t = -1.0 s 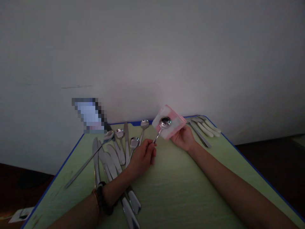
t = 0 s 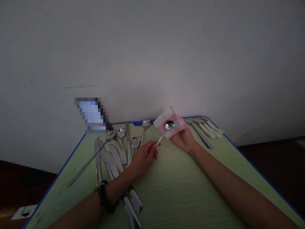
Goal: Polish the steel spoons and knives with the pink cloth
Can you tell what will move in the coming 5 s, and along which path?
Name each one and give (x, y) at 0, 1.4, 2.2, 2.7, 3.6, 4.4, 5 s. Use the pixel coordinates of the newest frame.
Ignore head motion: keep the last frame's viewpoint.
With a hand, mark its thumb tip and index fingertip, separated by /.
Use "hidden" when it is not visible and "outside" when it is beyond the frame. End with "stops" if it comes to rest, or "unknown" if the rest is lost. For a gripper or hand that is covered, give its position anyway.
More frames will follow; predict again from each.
pink and white striped cloth: (170, 123) (174, 124) (170, 125) (169, 125) (167, 126) (163, 128) (166, 128)
left hand: (157, 144)/(161, 146) (161, 150)/(163, 157) (162, 152)/(165, 158) (162, 151)/(164, 158) (163, 156)/(160, 166) (162, 149)/(158, 162) (163, 151)/(158, 163)
right hand: (176, 119)/(172, 114) (175, 118)/(170, 122) (177, 121)/(165, 120) (175, 122)/(168, 120) (175, 122)/(169, 119) (172, 122)/(164, 121) (183, 119)/(163, 119)

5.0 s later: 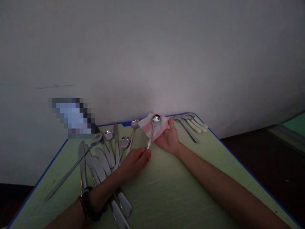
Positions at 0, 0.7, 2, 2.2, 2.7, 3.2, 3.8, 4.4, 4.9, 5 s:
left hand: (151, 149)/(146, 162) (151, 150)/(146, 162) (147, 145)/(145, 157) (147, 145)/(145, 157) (146, 144)/(145, 155) (148, 145)/(146, 157) (148, 146)/(147, 158) (149, 146)/(149, 157) (150, 147)/(152, 158) (150, 149)/(153, 159)
right hand: (170, 116)/(151, 117) (163, 118)/(153, 117) (164, 120)/(154, 120) (164, 120)/(152, 120) (165, 120)/(155, 121) (157, 123)/(155, 122) (162, 121)/(158, 116) (159, 122)/(156, 118) (159, 121)/(153, 117) (158, 122)/(153, 118)

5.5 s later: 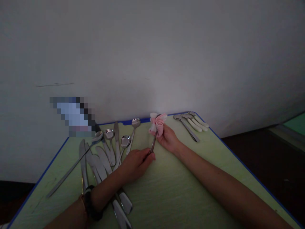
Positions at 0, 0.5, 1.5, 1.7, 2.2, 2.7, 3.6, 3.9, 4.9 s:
round steel soup spoon: (155, 135) (149, 131) (148, 114) (151, 122) (152, 129) (152, 126) (155, 125) (147, 130) (145, 132)
pink and white striped cloth: (158, 124) (149, 130) (149, 122) (155, 130) (148, 132) (156, 132) (163, 134) (169, 136) (173, 138)
left hand: (154, 154)/(152, 162) (150, 150)/(151, 157) (108, 89)/(118, 117) (129, 97)/(123, 138) (140, 116)/(122, 154) (123, 114)/(125, 139) (139, 118)/(129, 137) (126, 121)/(115, 139) (114, 123)/(113, 138)
right hand: (156, 121)/(156, 120) (150, 126)/(146, 130) (153, 123)/(158, 129) (159, 125)/(164, 134) (153, 134)/(155, 138) (162, 131)/(166, 137) (163, 131)/(168, 137) (166, 136)/(173, 140) (171, 135)/(176, 141)

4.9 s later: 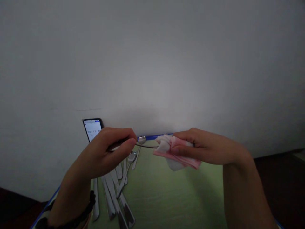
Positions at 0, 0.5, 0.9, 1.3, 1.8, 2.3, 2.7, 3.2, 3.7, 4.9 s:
round steel soup spoon: (153, 147) (154, 149) (155, 148) (156, 149) (167, 147) (169, 147) (162, 147) (165, 145) (170, 148) (168, 149)
left hand: (133, 139)/(130, 150) (133, 142)/(133, 150) (135, 143)/(137, 149) (140, 144)/(139, 153) (154, 145)/(147, 157) (158, 147)/(147, 159) (149, 147)/(148, 149) (157, 151)/(144, 144) (165, 158)/(151, 145) (166, 162)/(158, 147)
right hand: (172, 149)/(178, 156) (172, 151)/(180, 159) (171, 151)/(177, 159) (171, 152)/(176, 158) (162, 152)/(172, 158) (160, 154)/(171, 158) (172, 149)/(174, 154) (168, 149)/(173, 152) (160, 152)/(169, 156) (161, 156)/(168, 158)

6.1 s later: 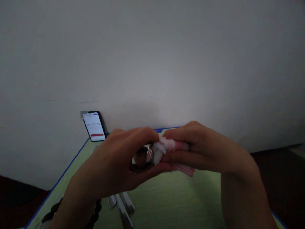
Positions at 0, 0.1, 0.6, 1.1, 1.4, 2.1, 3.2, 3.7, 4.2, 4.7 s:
round steel soup spoon: (171, 151) (170, 151) (171, 147) (156, 140) (153, 139) (155, 140) (164, 140) (166, 140) (167, 141) (159, 141)
pink and white striped cloth: (172, 153) (170, 153) (172, 151) (171, 146) (171, 145) (172, 146) (170, 147) (171, 147) stops
left hand: (166, 164)/(160, 148) (165, 162)/(160, 147) (165, 157)/(158, 144) (147, 141)/(139, 142) (140, 134)/(133, 142) (145, 137)/(139, 146) (155, 137)/(145, 149) (156, 138)/(146, 149) (159, 138)/(147, 149) (151, 140)/(142, 150)
right hand: (164, 154)/(172, 158) (163, 153)/(171, 156) (163, 151)/(171, 155) (166, 145)/(173, 150) (166, 144)/(175, 150) (167, 145)/(174, 151) (163, 144)/(172, 151) (163, 144)/(171, 151) (162, 145)/(171, 151) (166, 145)/(172, 150)

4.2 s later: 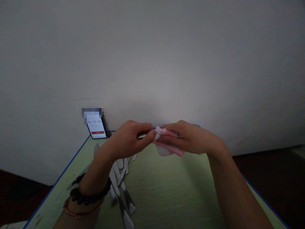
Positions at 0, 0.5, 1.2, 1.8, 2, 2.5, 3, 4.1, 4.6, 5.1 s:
round steel soup spoon: (163, 135) (156, 135) (151, 133) (161, 136) (151, 135) (148, 133) (164, 136) (146, 125) (135, 119) (142, 133)
pink and white striped cloth: (167, 141) (168, 140) (170, 138) (165, 141) (166, 139) (171, 137) (166, 143) (163, 134) (167, 127) (163, 137)
left hand: (156, 132)/(146, 142) (149, 134)/(142, 143) (142, 131)/(135, 139) (153, 135)/(144, 143) (144, 133)/(138, 140) (138, 131)/(131, 140) (156, 138)/(147, 146) (149, 119)/(151, 126) (134, 107)/(135, 118) (151, 121)/(145, 134)
right hand: (158, 138)/(167, 144) (162, 138)/(167, 144) (165, 136)/(168, 141) (158, 140)/(161, 144) (162, 139)/(162, 142) (165, 136)/(168, 140) (158, 143)/(158, 145) (158, 130)/(161, 138) (165, 123)/(168, 130) (160, 127)/(157, 131)

